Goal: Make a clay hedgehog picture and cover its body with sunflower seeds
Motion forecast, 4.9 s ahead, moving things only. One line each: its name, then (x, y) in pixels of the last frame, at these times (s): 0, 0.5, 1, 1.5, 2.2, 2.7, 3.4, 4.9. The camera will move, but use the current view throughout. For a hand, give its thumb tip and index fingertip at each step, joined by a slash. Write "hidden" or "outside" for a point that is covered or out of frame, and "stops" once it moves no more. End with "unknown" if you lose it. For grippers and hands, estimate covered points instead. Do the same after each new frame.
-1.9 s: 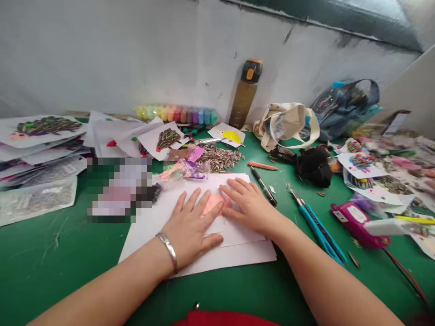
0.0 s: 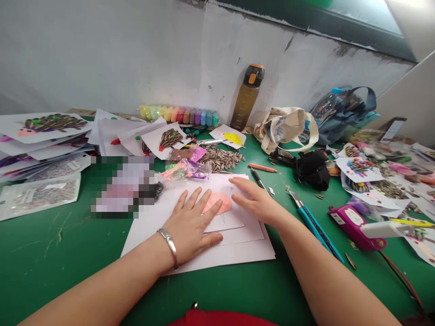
pink clay patch: (218, 204) (218, 204) (218, 204) (218, 204) (217, 204) (217, 205) (207, 205) (210, 207)
left hand: (222, 235)/(222, 203) (213, 223)/(216, 199) (214, 226)/(217, 205) (214, 226)/(217, 205) (214, 227)/(216, 203) (215, 219)/(215, 196) (191, 200)/(202, 193) (189, 205)/(204, 197)
right hand: (232, 196)/(228, 181) (237, 198)/(230, 186) (233, 223)/(231, 204) (234, 223)/(230, 204) (228, 222)/(226, 201) (225, 218)/(224, 196) (211, 218)/(210, 197) (206, 234)/(200, 211)

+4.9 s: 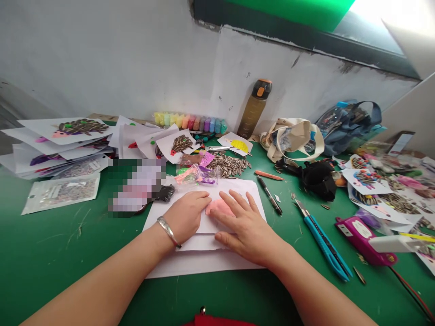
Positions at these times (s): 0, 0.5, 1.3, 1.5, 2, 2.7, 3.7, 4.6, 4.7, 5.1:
left hand: (199, 207)/(214, 201) (202, 206)/(214, 205) (201, 207)/(213, 205) (200, 207)/(213, 205) (199, 207)/(212, 207) (200, 209)/(218, 199) (200, 213)/(220, 204) (205, 220)/(222, 216) (205, 220)/(221, 217) (210, 224)/(224, 219)
right hand: (217, 235)/(210, 213) (222, 232)/(214, 214) (226, 226)/(218, 205) (221, 225)/(217, 211) (219, 222)/(215, 207) (228, 214)/(225, 200) (233, 218)/(227, 207) (236, 223)/(227, 213) (237, 222)/(228, 214) (235, 225)/(227, 221)

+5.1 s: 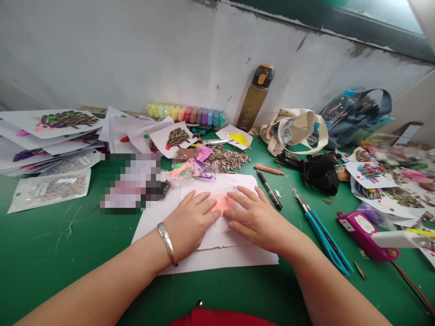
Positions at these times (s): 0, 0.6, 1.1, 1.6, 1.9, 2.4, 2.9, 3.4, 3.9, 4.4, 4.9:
left hand: (206, 222)/(220, 217) (211, 222)/(224, 216) (207, 211)/(216, 212) (211, 225)/(217, 204) (211, 225)/(216, 199) stops
right hand: (232, 223)/(223, 218) (234, 221)/(225, 216) (229, 222)/(222, 218) (224, 225)/(219, 219) (221, 225)/(214, 216) (214, 232)/(208, 213) (218, 225)/(217, 208) (224, 218)/(222, 202) (225, 229)/(221, 214) (225, 231)/(219, 214) (227, 230)/(222, 218)

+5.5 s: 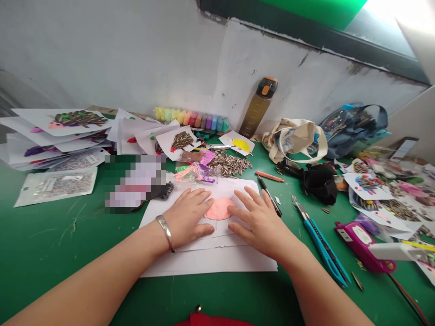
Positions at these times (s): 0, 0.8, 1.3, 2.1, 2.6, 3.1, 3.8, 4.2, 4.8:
left hand: (211, 229)/(215, 204) (212, 228)/(215, 205) (213, 228)/(216, 201) (211, 230)/(216, 202) (210, 231)/(216, 199) (210, 231)/(218, 194) (212, 231)/(217, 200) (211, 231)/(216, 200) (211, 233)/(214, 202)
right hand: (232, 223)/(228, 212) (231, 227)/(228, 218) (222, 237)/(215, 212) (207, 246)/(203, 216) (207, 246)/(203, 212) (205, 242)/(203, 206) (211, 252)/(204, 217) (216, 261)/(207, 219) (223, 269)/(212, 220)

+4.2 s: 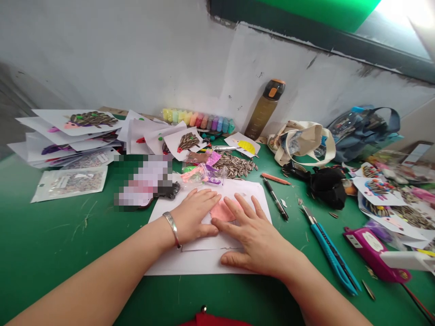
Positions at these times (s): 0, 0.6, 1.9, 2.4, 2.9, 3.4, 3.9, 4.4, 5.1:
right hand: (224, 262)/(214, 219) (230, 269)/(219, 220) (227, 215)/(235, 185) (229, 216)/(237, 185) (227, 220)/(226, 199) (225, 221)/(226, 198) (233, 215)/(230, 203) (246, 209)/(239, 205) (232, 202)/(221, 203)

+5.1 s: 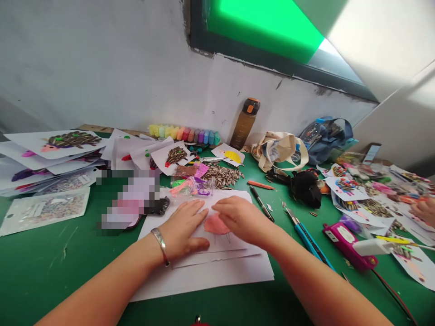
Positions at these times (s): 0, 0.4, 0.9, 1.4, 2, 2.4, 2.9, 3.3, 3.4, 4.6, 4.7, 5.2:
clear bag of purple clay: (201, 187) (201, 187) (205, 183) (207, 174) (185, 189) (181, 180) (184, 184) (188, 189) stops
bag of magenta clay: (200, 170) (200, 170) (200, 170) (200, 170) (200, 173) (204, 169) (203, 202) (207, 212) (207, 213) (210, 204) (208, 209) (212, 212)
left hand: (207, 245)/(210, 214) (206, 218)/(209, 213) (196, 202)/(200, 197) (192, 197)/(193, 182) (189, 188)/(189, 189) (183, 186)/(176, 172) (204, 202)/(198, 186) (206, 207)/(206, 199) (206, 207)/(206, 199) (204, 208)/(204, 191) (213, 218)/(212, 202) (208, 212)/(210, 210)
right hand: (221, 213)/(211, 215) (219, 184)/(213, 186) (216, 185)/(212, 183) (221, 178)/(218, 161) (212, 168)/(207, 170) (211, 161)/(206, 163) (216, 189)/(215, 189) (223, 198)/(219, 209) (222, 200)/(218, 210) (216, 201)/(216, 208) (212, 204)/(212, 211) (208, 209)/(209, 219)

